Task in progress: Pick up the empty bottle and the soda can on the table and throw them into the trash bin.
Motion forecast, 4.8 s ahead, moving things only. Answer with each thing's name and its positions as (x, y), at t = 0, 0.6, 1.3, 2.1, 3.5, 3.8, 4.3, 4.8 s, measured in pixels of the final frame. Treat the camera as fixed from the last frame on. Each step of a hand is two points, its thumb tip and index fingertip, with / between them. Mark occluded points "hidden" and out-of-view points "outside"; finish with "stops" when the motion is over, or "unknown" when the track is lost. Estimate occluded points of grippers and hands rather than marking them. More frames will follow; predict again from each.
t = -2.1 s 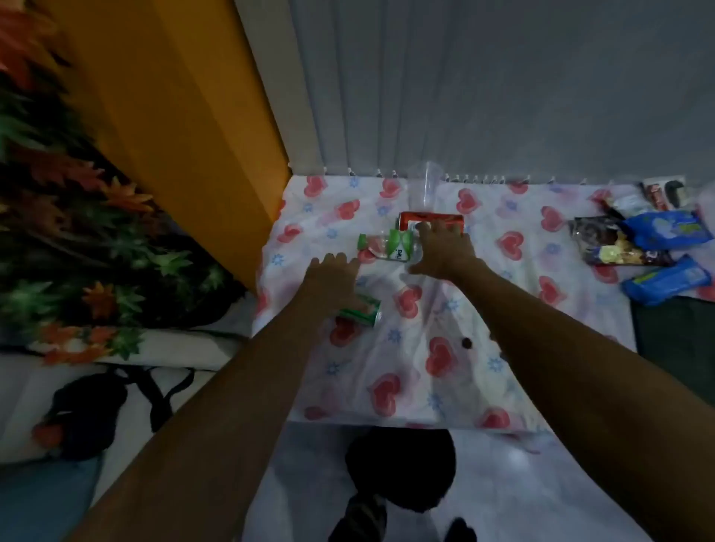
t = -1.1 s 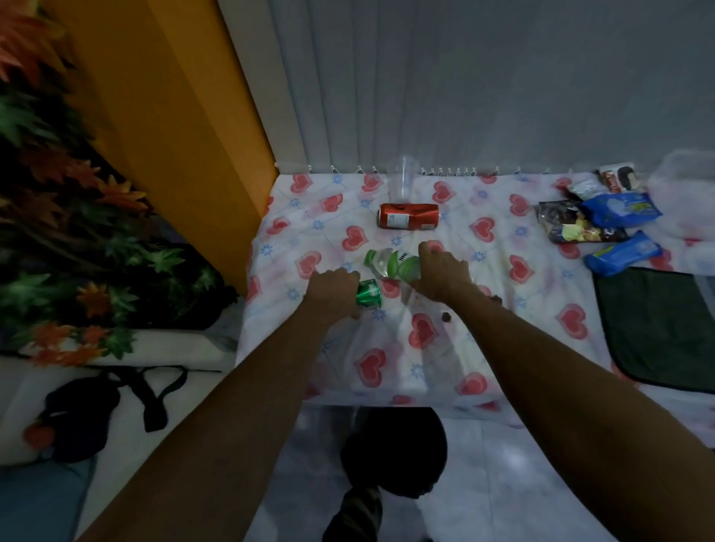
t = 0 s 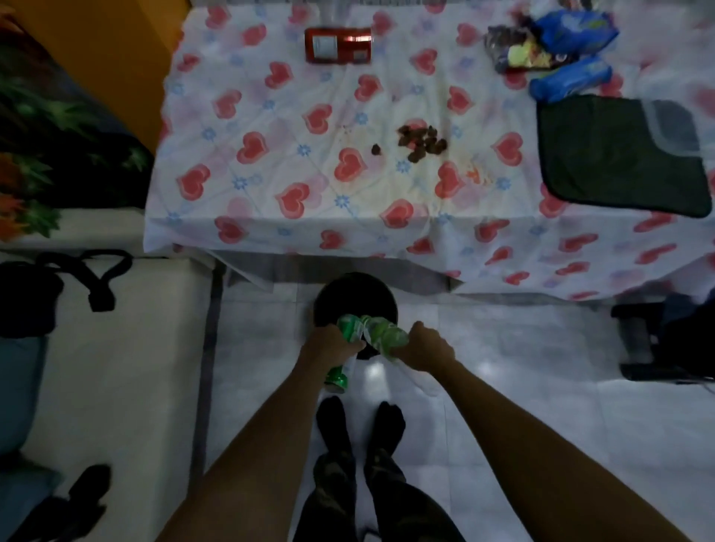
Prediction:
green soda can: (342, 352) (349, 340) (352, 329) (355, 317) stops
red soda can: (338, 46) (338, 46) (338, 46) (338, 46) (337, 47) (351, 48) (370, 98) (386, 246)
clear plastic cup: (335, 10) (335, 10) (335, 10) (335, 10) outside outside (311, 55) (323, 255)
left hand: (366, 342)/(334, 341) (360, 309)/(338, 320) (356, 299)/(333, 297) (362, 98)/(323, 83) (346, 2)/outside outside (329, 70)/(288, 55) (350, 257)/(312, 242)
right hand: (387, 349)/(415, 337) (377, 326)/(383, 335) (375, 318)/(380, 324) (385, 114)/(405, 97) (334, 52)/(352, 35) (351, 54)/(372, 37) (373, 116)/(397, 93) (395, 271)/(414, 243)

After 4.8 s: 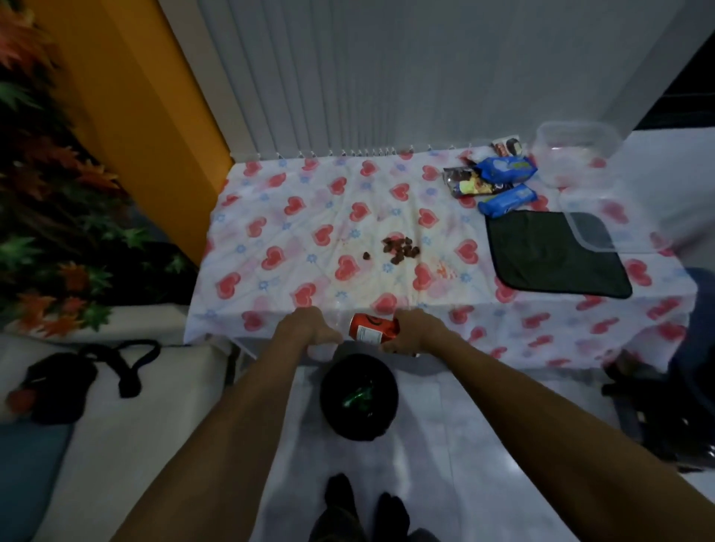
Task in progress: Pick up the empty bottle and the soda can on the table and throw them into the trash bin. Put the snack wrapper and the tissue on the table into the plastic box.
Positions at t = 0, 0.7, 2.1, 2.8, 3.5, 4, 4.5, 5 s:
red soda can: (374, 330) (376, 385) hidden hidden hidden hidden hidden hidden
clear plastic cup: (326, 339) (350, 382) hidden hidden hidden hidden hidden hidden
narrow blue snack pack: (507, 201) (507, 201) (507, 201) (507, 201) (510, 203) (511, 206) (523, 164) (550, 121)
wide blue snack pack with yellow lettering: (506, 170) (506, 170) (506, 170) (506, 170) (497, 166) (494, 166) (537, 104) (594, 131)
left hand: (346, 340)/(317, 329) (363, 379)/(338, 385) (468, 211)/(440, 199) (534, 191)/(508, 185) (525, 187)/(499, 184) (509, 207)/(498, 192) (529, 165)/(512, 152) (559, 128)/(543, 118)
right hand: (380, 349)/(396, 327) (372, 381)/(392, 378) (491, 226)/(511, 227) (562, 194)/(573, 191) (512, 171)/(514, 153) (508, 174)/(504, 155) (541, 126)/(548, 103) (595, 155)/(600, 135)

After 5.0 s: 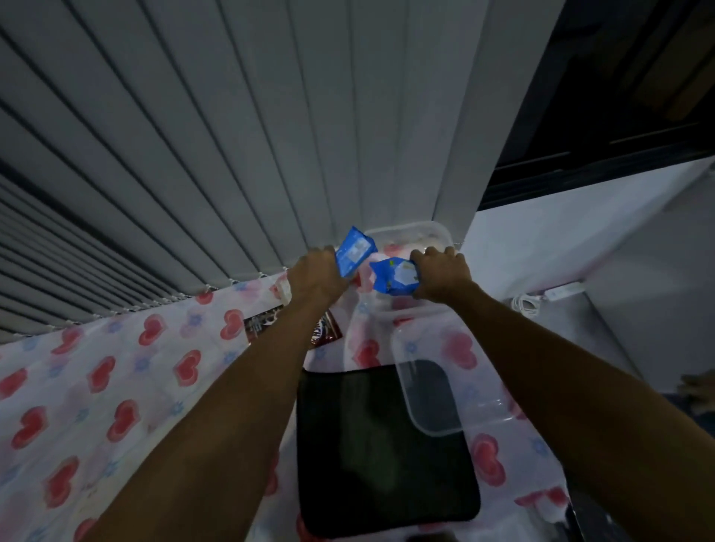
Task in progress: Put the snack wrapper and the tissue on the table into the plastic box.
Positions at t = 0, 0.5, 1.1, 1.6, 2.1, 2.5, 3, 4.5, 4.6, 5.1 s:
narrow blue snack pack: (351, 254) (403, 250) (415, 273) stops
wide blue snack pack with yellow lettering: (397, 276) (400, 296) (419, 296) (412, 305) stops
small white snack packet: (283, 288) (283, 288) (283, 288) (283, 288) (283, 288) (290, 283) (300, 276) (388, 254) stops
white and red chocolate pie packet: (332, 267) (332, 267) (332, 267) (332, 267) (332, 267) (321, 268) (310, 259) (410, 260) (410, 258) (416, 251)
left hand: (351, 278)/(332, 261) (392, 267)/(386, 246) (405, 282)/(404, 263) (410, 291)/(400, 268) (334, 272)/(326, 259) (317, 297)/(305, 272) (307, 283)/(292, 263) (395, 261)/(396, 251) (399, 261)/(395, 254) (337, 263)/(333, 250)
right hand: (411, 296)/(417, 261) (408, 303)/(408, 282) (431, 286)/(426, 255) (426, 305)/(422, 276) (345, 268)/(350, 252) (324, 267)/(330, 255) (310, 270)/(317, 249) (421, 270)/(410, 257) (421, 267)/(410, 251) (343, 255)/(338, 247)

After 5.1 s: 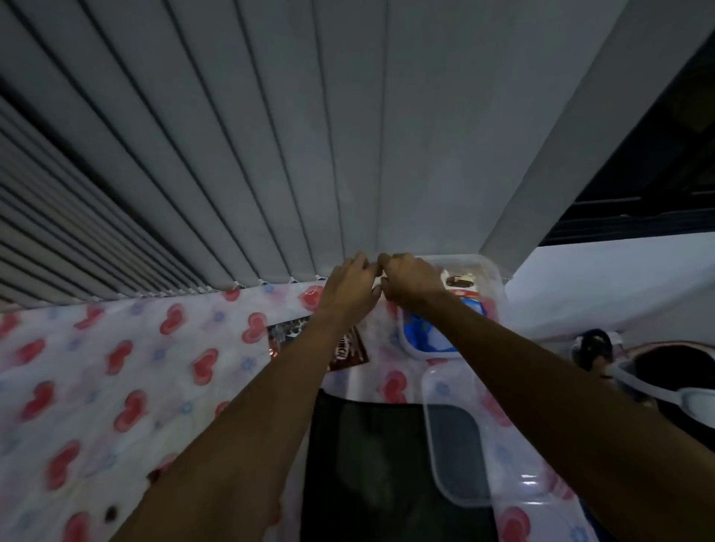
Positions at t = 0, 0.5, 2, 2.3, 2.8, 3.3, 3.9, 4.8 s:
brown Koko Krunch packet: (318, 342) (317, 343) (473, 302) (461, 318) (459, 315) (452, 315) stops
clear plastic lid: (488, 434) (488, 434) (488, 434) (488, 434) (488, 434) (488, 434) (482, 438) (482, 344)
left hand: (380, 284)/(376, 269) (302, 319)/(287, 300) (463, 305)/(434, 276) (456, 327)/(431, 299) (452, 336)/(432, 300) (464, 388)/(457, 358) (453, 523)/(445, 486) (455, 303)/(450, 292)
right hand: (387, 277)/(383, 267) (334, 316)/(339, 309) (501, 307)/(514, 302) (491, 316)/(496, 301) (491, 331)/(497, 306) (518, 386)/(525, 364) (550, 488)/(556, 481) (571, 384)/(580, 356)

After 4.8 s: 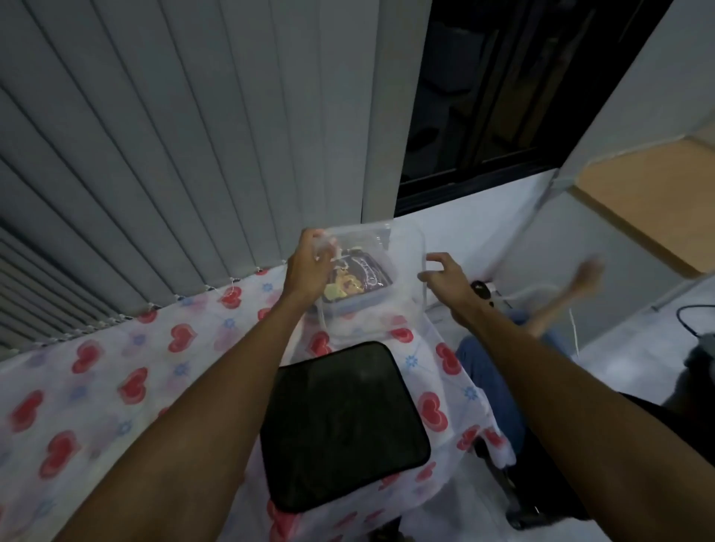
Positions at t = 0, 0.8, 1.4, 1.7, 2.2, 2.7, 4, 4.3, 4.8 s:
clear plastic lid: (369, 278) (343, 274) (342, 276) (342, 276) (344, 279) (344, 281) (325, 278) (318, 275) (317, 273)
clear plastic box: (355, 272) (355, 272) (355, 272) (355, 272) (347, 272) (347, 276) (327, 280) (320, 278) (319, 277)
left hand: (332, 240)/(328, 236) (313, 247)/(304, 259) (314, 247)/(299, 240) (313, 250)/(301, 241) (312, 250)/(301, 242) (312, 252)/(301, 244) (285, 269)/(286, 289) (279, 262)/(277, 283) (283, 261)/(269, 271)
right hand: (422, 276)/(424, 260) (382, 245)/(385, 243) (378, 242)/(376, 232) (370, 251)/(375, 235) (359, 220)/(367, 234) (360, 220)/(364, 235) (364, 240)/(368, 264) (359, 240)/(362, 261) (354, 244)/(357, 242)

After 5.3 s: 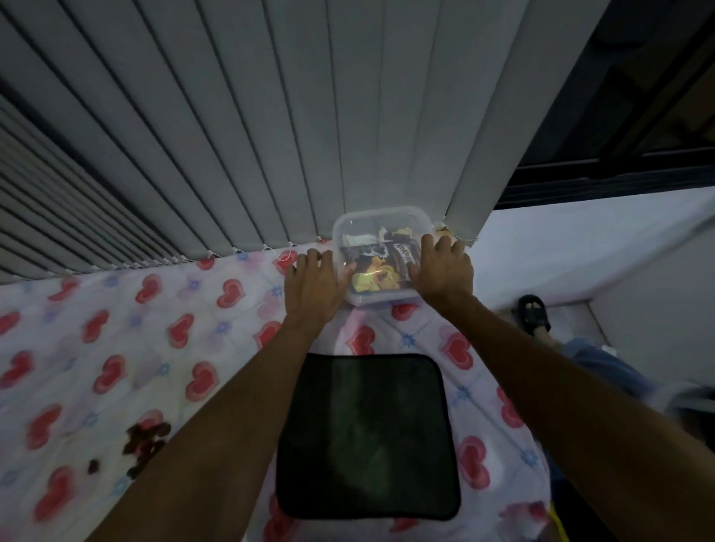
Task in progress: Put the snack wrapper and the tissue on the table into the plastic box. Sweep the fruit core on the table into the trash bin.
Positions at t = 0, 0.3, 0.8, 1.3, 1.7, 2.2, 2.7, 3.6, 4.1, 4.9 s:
left hand: (349, 265)/(325, 263) (303, 328)/(279, 310) (180, 505)/(156, 478) outside outside outside outside outside outside outside
right hand: (409, 263)/(430, 244) (351, 330)/(371, 302) (224, 495)/(247, 448) outside outside outside outside outside outside outside

